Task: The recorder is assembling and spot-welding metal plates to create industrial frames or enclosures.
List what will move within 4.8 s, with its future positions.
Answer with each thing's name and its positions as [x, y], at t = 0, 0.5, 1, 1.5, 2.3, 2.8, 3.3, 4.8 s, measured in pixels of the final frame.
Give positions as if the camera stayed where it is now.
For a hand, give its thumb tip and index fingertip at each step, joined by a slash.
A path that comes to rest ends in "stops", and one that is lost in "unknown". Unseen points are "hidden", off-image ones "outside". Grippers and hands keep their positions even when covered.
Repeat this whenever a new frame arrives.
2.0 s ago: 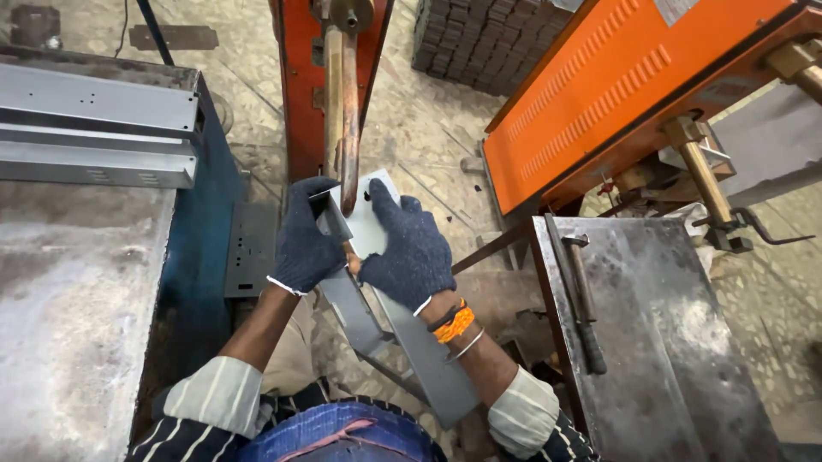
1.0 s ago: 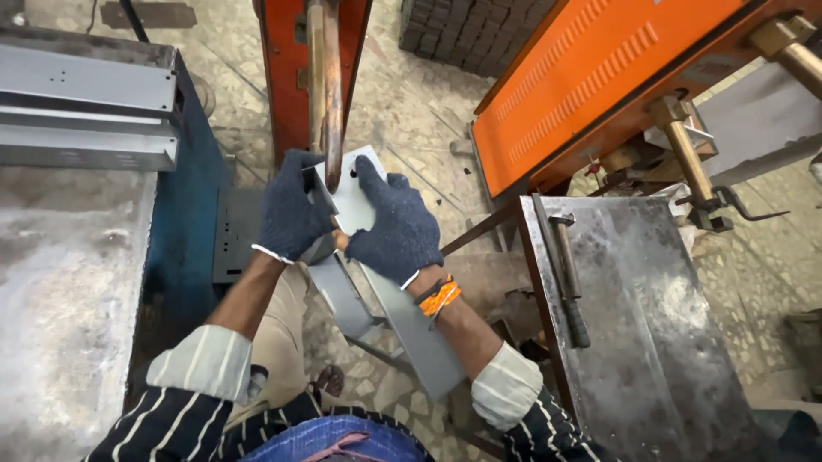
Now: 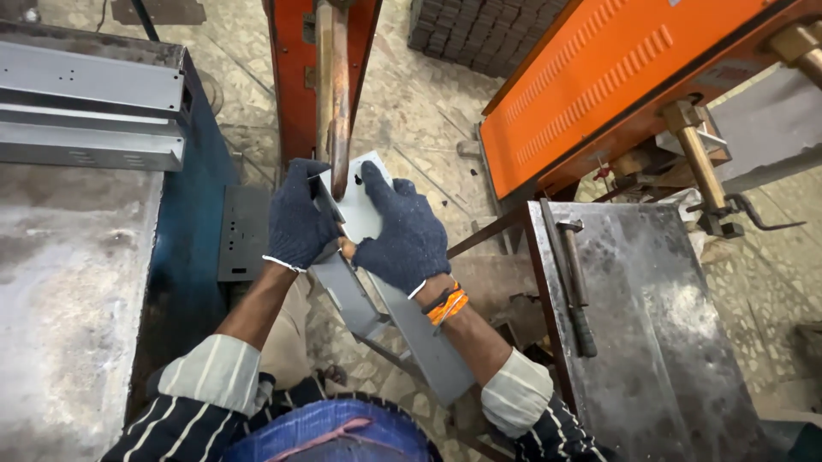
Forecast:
grey sheet-metal frame: [380, 289] [382, 292] [383, 290] [372, 284] [403, 268] [413, 258] [404, 277] [390, 295]
small flat metal strip: [330, 203] [328, 205] [329, 207] [317, 198] [337, 217] [346, 215] [337, 217] [335, 214]
left hand: [349, 215]/[324, 171] [346, 215]/[322, 173] [348, 219]/[320, 175] [343, 196]/[314, 165] [359, 223]/[323, 178] [370, 224]/[325, 183] [358, 227]/[322, 183] [356, 225]/[330, 175]
right hand: [343, 248]/[367, 168] [345, 249]/[367, 169] [344, 252]/[365, 169] [332, 235]/[358, 157] [366, 243]/[360, 168] [379, 245]/[359, 171] [366, 253]/[361, 179] [351, 252]/[371, 180]

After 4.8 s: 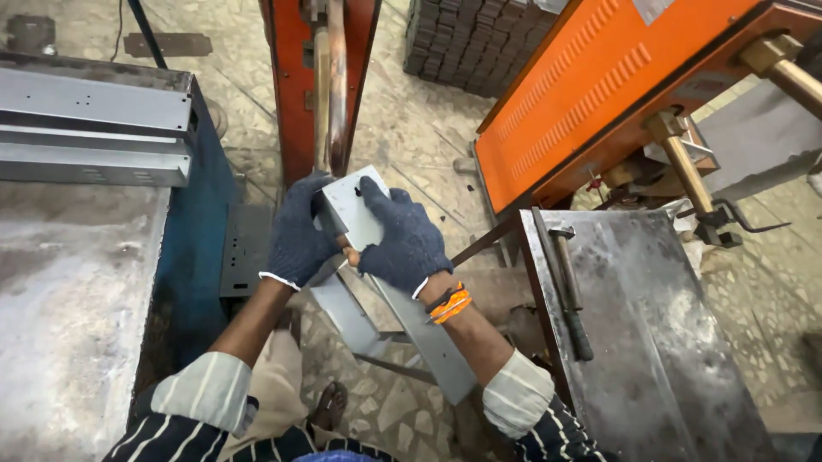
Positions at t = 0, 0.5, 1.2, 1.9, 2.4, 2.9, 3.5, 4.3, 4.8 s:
grey sheet-metal frame: [385, 295] [373, 296] [403, 359] [415, 303] [374, 303] [311, 300] [352, 309] [327, 317] [314, 335]
small flat metal strip: [331, 218] [340, 214] [339, 256] [329, 222] [368, 236] [401, 270] [349, 252] [288, 231] [327, 242]
left hand: [352, 229]/[327, 181] [354, 231]/[340, 180] [330, 272]/[324, 269] [314, 232]/[312, 247] [357, 255]/[354, 259] [395, 292]/[400, 261] [304, 266]/[318, 239] [267, 231]/[263, 249] [308, 246]/[314, 258]
right hand: [347, 253]/[365, 184] [350, 262]/[378, 187] [376, 320]/[428, 233] [505, 335]/[558, 241] [541, 340]/[544, 249] [371, 328]/[376, 305] [398, 331]/[414, 311] [414, 328]/[414, 312] [383, 325]/[370, 291]

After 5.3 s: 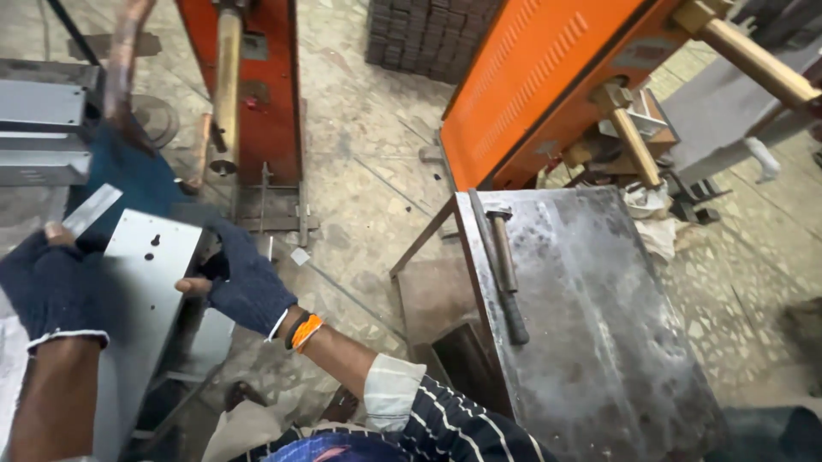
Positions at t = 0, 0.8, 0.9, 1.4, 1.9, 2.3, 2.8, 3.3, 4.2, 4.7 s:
grey sheet-metal frame: [139, 327] [98, 283] [99, 275] [114, 264] [129, 253] [115, 263] [83, 276] [104, 255] stops
small flat metal strip: [89, 212] [98, 153] [106, 148] [119, 138] [121, 124] [112, 130] [129, 221] [230, 168] [195, 147] [205, 156]
left hand: [55, 231]/[88, 239] [58, 154]/[87, 166] [66, 149]/[93, 167] [83, 141]/[112, 162] [88, 128]/[121, 151] [71, 134]/[109, 145] [110, 225]/[124, 213] [139, 192]/[118, 146] [141, 185]/[127, 158] [134, 171]/[133, 163]
right hand: [177, 288]/[210, 221] [141, 263]/[205, 172] [141, 259]/[212, 170] [157, 234]/[221, 163] [183, 215]/[220, 156] [177, 217]/[220, 160] [94, 230]/[120, 207] [238, 178]/[235, 163] [199, 148]/[195, 144] [210, 158]/[204, 145]

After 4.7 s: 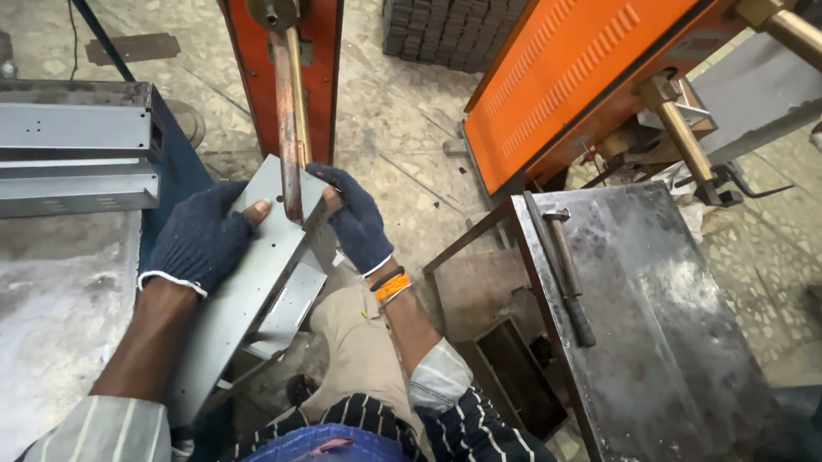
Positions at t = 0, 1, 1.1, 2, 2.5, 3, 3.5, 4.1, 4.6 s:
grey sheet-metal frame: [244, 285] [234, 292] [236, 294] [235, 299] [237, 297] [235, 288] [233, 288] [235, 279] [230, 284]
small flat metal strip: [321, 182] [320, 200] [322, 201] [320, 204] [319, 203] [311, 231] [314, 230] [316, 223] [308, 232]
left hand: [265, 204]/[253, 192] [250, 211]/[240, 207] [251, 213]/[234, 198] [256, 222]/[239, 211] [254, 218]/[232, 202] [250, 199]/[243, 193] [249, 196]/[245, 202] [252, 185]/[241, 200] [251, 189]/[238, 196]
right hand: [329, 185]/[316, 171] [317, 207]/[305, 185] [317, 207]/[306, 187] [314, 209]/[306, 192] [314, 229]/[313, 192] [297, 237]/[320, 189] [298, 235]/[323, 189] [309, 228]/[325, 177] [312, 222]/[329, 178]

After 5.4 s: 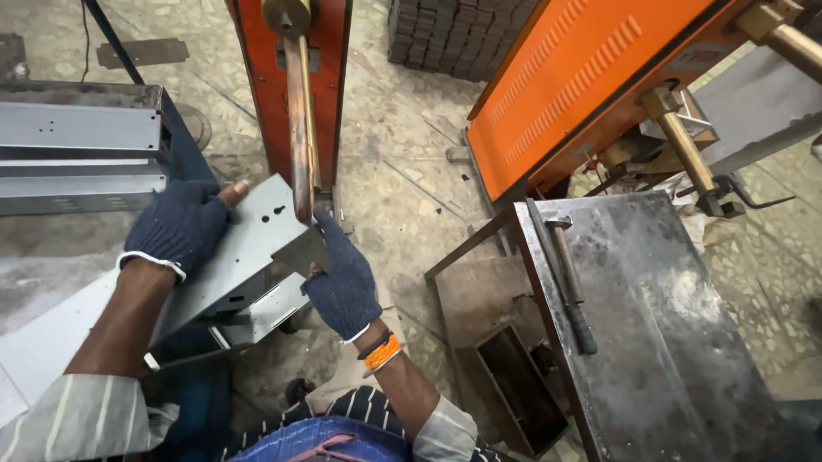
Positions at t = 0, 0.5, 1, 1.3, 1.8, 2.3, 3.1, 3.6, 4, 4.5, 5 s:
grey sheet-metal frame: [205, 282] [215, 281] [216, 273] [214, 270] [218, 272] [235, 308] [383, 322] [429, 301] [442, 294] [434, 299] [413, 307]
small flat metal strip: [301, 252] [309, 241] [305, 248] [306, 248] [317, 247] [357, 227] [390, 238] [414, 201] [426, 198] [409, 208] [387, 215]
hammer: [565, 257] [565, 257] [565, 257] [565, 257] [565, 257] [565, 257] [565, 257] [558, 235] [570, 297] [539, 295] [516, 292]
left hand: [246, 184]/[227, 214] [226, 173]/[210, 218] [249, 186]/[221, 212] [250, 184]/[225, 215] [245, 165]/[223, 206] [238, 198]/[228, 247] [402, 252]/[388, 268] [434, 214]/[417, 239] [445, 205]/[432, 227] [429, 211]/[418, 231] [406, 214]/[399, 229]
right hand: [319, 269]/[320, 214] [327, 238]/[324, 204] [317, 258]/[326, 205] [311, 265]/[324, 202] [324, 259]/[334, 212] [371, 246]/[374, 233] [516, 237]/[519, 232] [559, 251]/[565, 252] [581, 278]/[556, 282] [553, 270]/[532, 282] [517, 272]/[503, 282]

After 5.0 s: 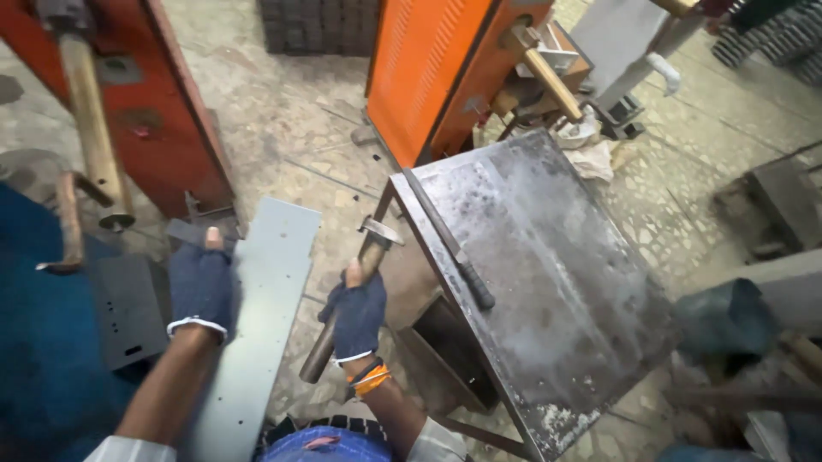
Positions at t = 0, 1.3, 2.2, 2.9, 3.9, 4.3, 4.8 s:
grey sheet-metal frame: [254, 327] [248, 333] [272, 334] [289, 312] [280, 300] [247, 295] [292, 276]
small flat metal strip: [195, 235] [191, 243] [218, 252] [238, 242] [262, 218] [302, 218] [317, 196]
hammer: [355, 285] [327, 274] [363, 300] [365, 289] [434, 221] stops
left hand: [214, 229]/[222, 246] [197, 237]/[211, 265] [224, 244]/[240, 264] [259, 234]/[267, 255] [268, 216]/[270, 244] [308, 217]/[286, 244] [318, 200]/[317, 219]
right hand: [354, 262]/[347, 275] [314, 282]/[330, 267] [373, 272]/[350, 287] [359, 268]/[350, 280] [361, 276]/[357, 226] [353, 305]/[362, 276] [389, 346]/[411, 339]

